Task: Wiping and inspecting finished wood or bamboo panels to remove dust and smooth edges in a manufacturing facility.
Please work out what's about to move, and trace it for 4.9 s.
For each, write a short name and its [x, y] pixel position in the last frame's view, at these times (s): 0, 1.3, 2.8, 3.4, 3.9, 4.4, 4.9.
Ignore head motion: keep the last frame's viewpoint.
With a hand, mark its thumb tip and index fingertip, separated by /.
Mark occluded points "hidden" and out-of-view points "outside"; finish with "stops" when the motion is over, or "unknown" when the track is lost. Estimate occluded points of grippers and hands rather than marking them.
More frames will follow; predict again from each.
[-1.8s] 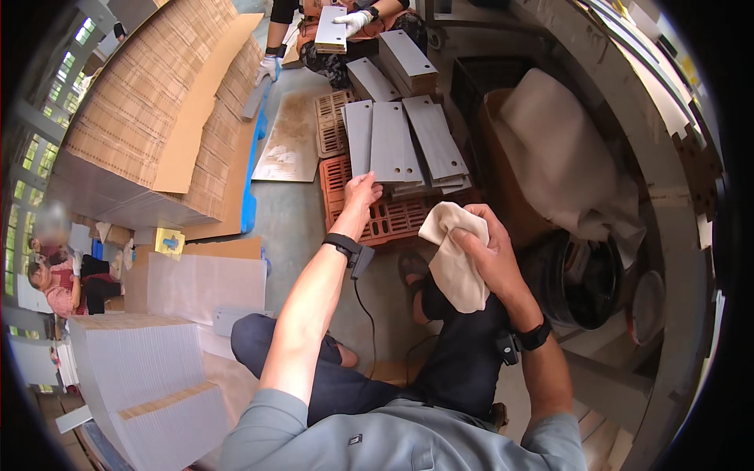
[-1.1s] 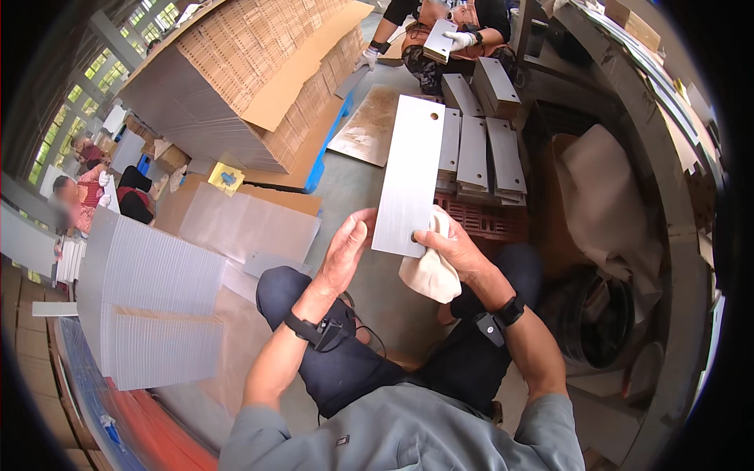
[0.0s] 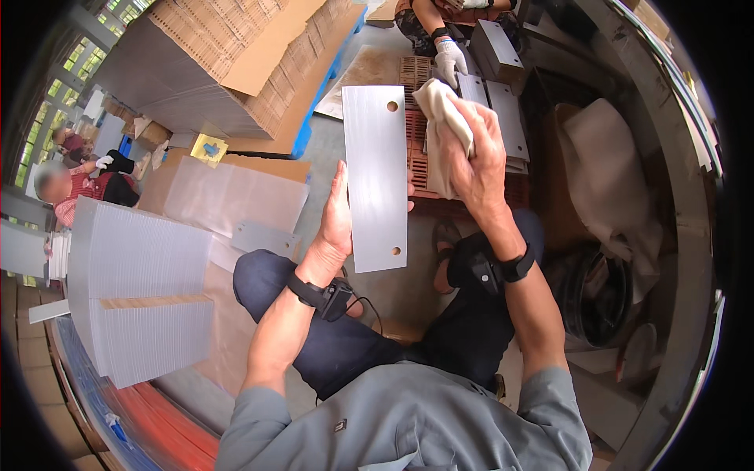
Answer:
cream wiping cloth: [443, 127] [401, 107] [421, 98] [402, 111] [445, 107] [375, 152] [451, 100]
grey panel with two holes: [377, 177] [404, 159] [407, 155] [398, 152] [418, 143] [414, 150] [420, 153]
left hand: [337, 160]/[396, 158] [347, 174]/[399, 180] [351, 173]/[399, 177] [345, 171]/[394, 174] [345, 172]/[401, 176] [344, 171]/[394, 174] [352, 173]/[406, 180]
right hand: [448, 132]/[452, 99] [392, 132]/[399, 92] [415, 119]/[418, 85] [406, 130]/[412, 98] [431, 111]/[435, 88] [387, 168]/[376, 147] [437, 107]/[444, 81]

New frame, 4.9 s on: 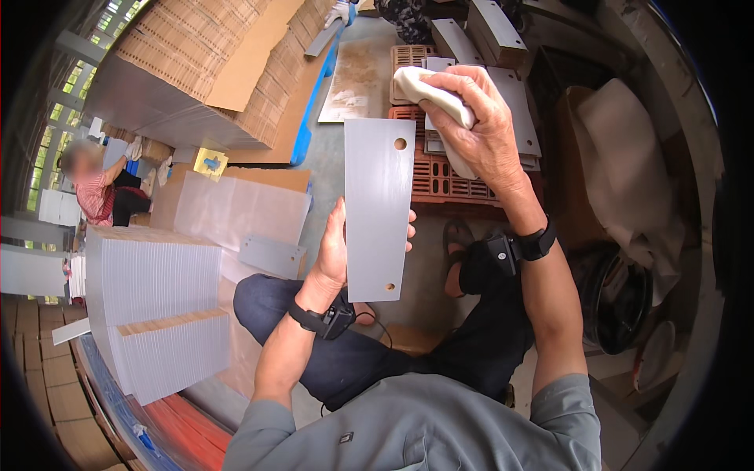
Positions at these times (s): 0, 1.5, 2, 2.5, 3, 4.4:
cream wiping cloth: [438, 104] [364, 157] [419, 262] [365, 209] [367, 211] [375, 160]
grey panel with two holes: [378, 208] [377, 202] [288, 179] [291, 179] [287, 179] [303, 180]
left hand: [337, 195]/[398, 196] [333, 185]/[390, 181] [252, 173]/[296, 144] [245, 181]/[295, 145] [248, 184]/[296, 147] [260, 180]/[311, 148]
right hand: [423, 113]/[428, 82] [378, 180]/[360, 159] [398, 258]/[384, 249] [342, 201]/[348, 174] [347, 209]/[350, 181] [356, 159]/[360, 133]

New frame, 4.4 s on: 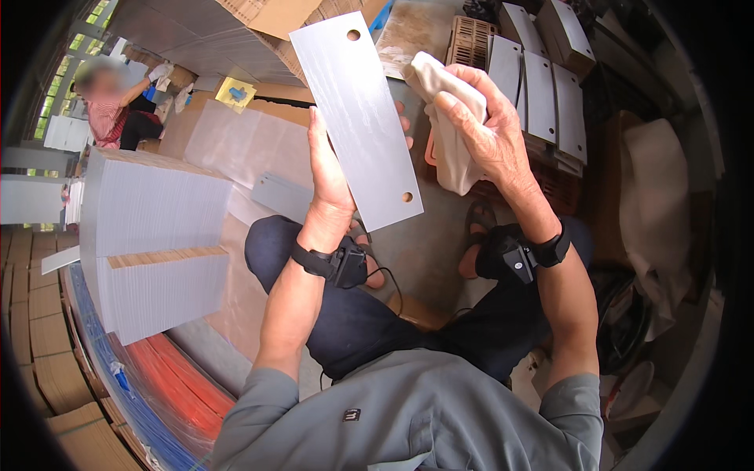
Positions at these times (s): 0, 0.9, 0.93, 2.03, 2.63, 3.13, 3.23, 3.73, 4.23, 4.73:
cream wiping cloth: [449, 118] [415, 154] [404, 158] [469, 76] [500, 75] [436, 112] [449, 106] [438, 103] [381, 284] [370, 200]
grey panel with two holes: [359, 120] [328, 109] [329, 108] [374, 127] [414, 170] [411, 207] [412, 199] [415, 181] [357, 141] [381, 141]
left hand: [310, 110]/[376, 88] [282, 105]/[342, 75] [288, 103]/[348, 74] [329, 108]/[388, 95] [384, 149]/[416, 151] [418, 182]/[449, 211] [432, 192]/[468, 216] [385, 150]/[447, 165] [309, 135]/[375, 125] [345, 151]/[382, 137]
right hand: [433, 110]/[437, 85] [423, 136]/[422, 105] [406, 155]/[402, 117] [477, 60]/[484, 30] [510, 40]/[501, 37] [420, 89]/[422, 70] [440, 70]/[442, 62] [421, 105]/[433, 76] [395, 295]/[387, 279] [379, 188]/[361, 159]

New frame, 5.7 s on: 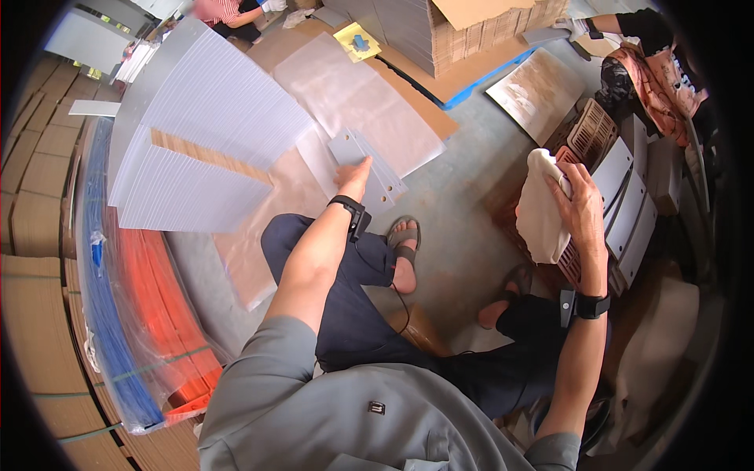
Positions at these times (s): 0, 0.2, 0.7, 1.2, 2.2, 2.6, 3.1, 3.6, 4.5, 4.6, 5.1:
cream wiping cloth: [541, 208] [541, 212] [546, 218] [554, 230] [554, 223] [554, 220] [555, 230] [560, 227] [535, 246] [542, 280] [584, 296]
grey panel with two holes: hidden hidden hidden hidden hidden hidden hidden [626, 180] [626, 180] [626, 180] [614, 163]
left hand: [373, 159]/[344, 173] [372, 161]/[349, 173] [367, 139]/[342, 140] unknown
right hand: [555, 183]/[561, 172] [551, 188]/[557, 176] [552, 193]/[557, 178] [562, 202]/[569, 186] unknown

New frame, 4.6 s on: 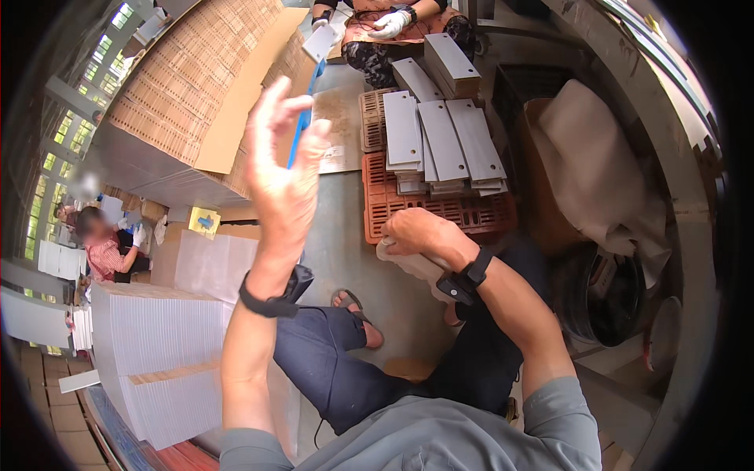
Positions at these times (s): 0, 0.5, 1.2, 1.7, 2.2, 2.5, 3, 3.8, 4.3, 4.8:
cream wiping cloth: [415, 264] [448, 237] [387, 241] [353, 285] [310, 282] [343, 203] [308, 200] [393, 258] [332, 243] [316, 251]
grey panel with two holes: [402, 127] [391, 122] [340, 195] [294, 249] [300, 244] [365, 266] [339, 251] [289, 258] [291, 255] [303, 246]
left hand: [325, 141]/[271, 99] [409, 160]/[364, 146] [380, 260]/[321, 236] [266, 257]/[300, 235] [281, 256]/[308, 233] [335, 270]/[379, 261] [303, 255]/[346, 235] [262, 261]/[295, 236] [265, 258]/[295, 232] [281, 248]/[309, 223]
right hand: [394, 250]/[396, 239] [433, 220]/[440, 214] [362, 210]/[363, 204] [317, 258]/[321, 250] [312, 290]/[301, 255] [331, 204]/[329, 182] [326, 214]/[319, 196] [378, 243]/[380, 235] [344, 253]/[337, 231] [325, 272]/[319, 244]

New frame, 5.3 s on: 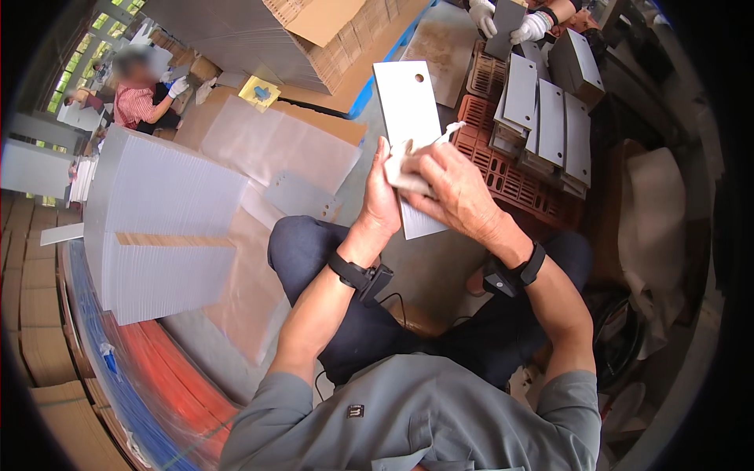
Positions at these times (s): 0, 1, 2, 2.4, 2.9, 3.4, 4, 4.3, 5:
cream wiping cloth: [409, 171] [442, 125] [416, 158] [486, 106] [440, 215] [441, 245] [446, 228] [476, 210] [528, 215]
grey panel with two holes: [413, 147] [456, 202] [417, 203] [419, 190] [382, 176] [302, 210] [302, 199] stops
left hand: [376, 138]/[413, 130] [442, 169]/[451, 152] [388, 157]/[430, 153] [384, 156]/[438, 156] [360, 154]/[393, 157] [293, 188]/[276, 208] [381, 138]/[363, 134] [511, 118]/[480, 95] [498, 105]/[492, 101]
right hand: [412, 196]/[417, 171] [453, 133]/[451, 119] [407, 172]/[396, 129] [482, 86]/[484, 61] [422, 264]/[408, 250] [450, 262]/[436, 250] [465, 243]/[459, 232] [489, 226]/[488, 213] [530, 198]/[528, 190]

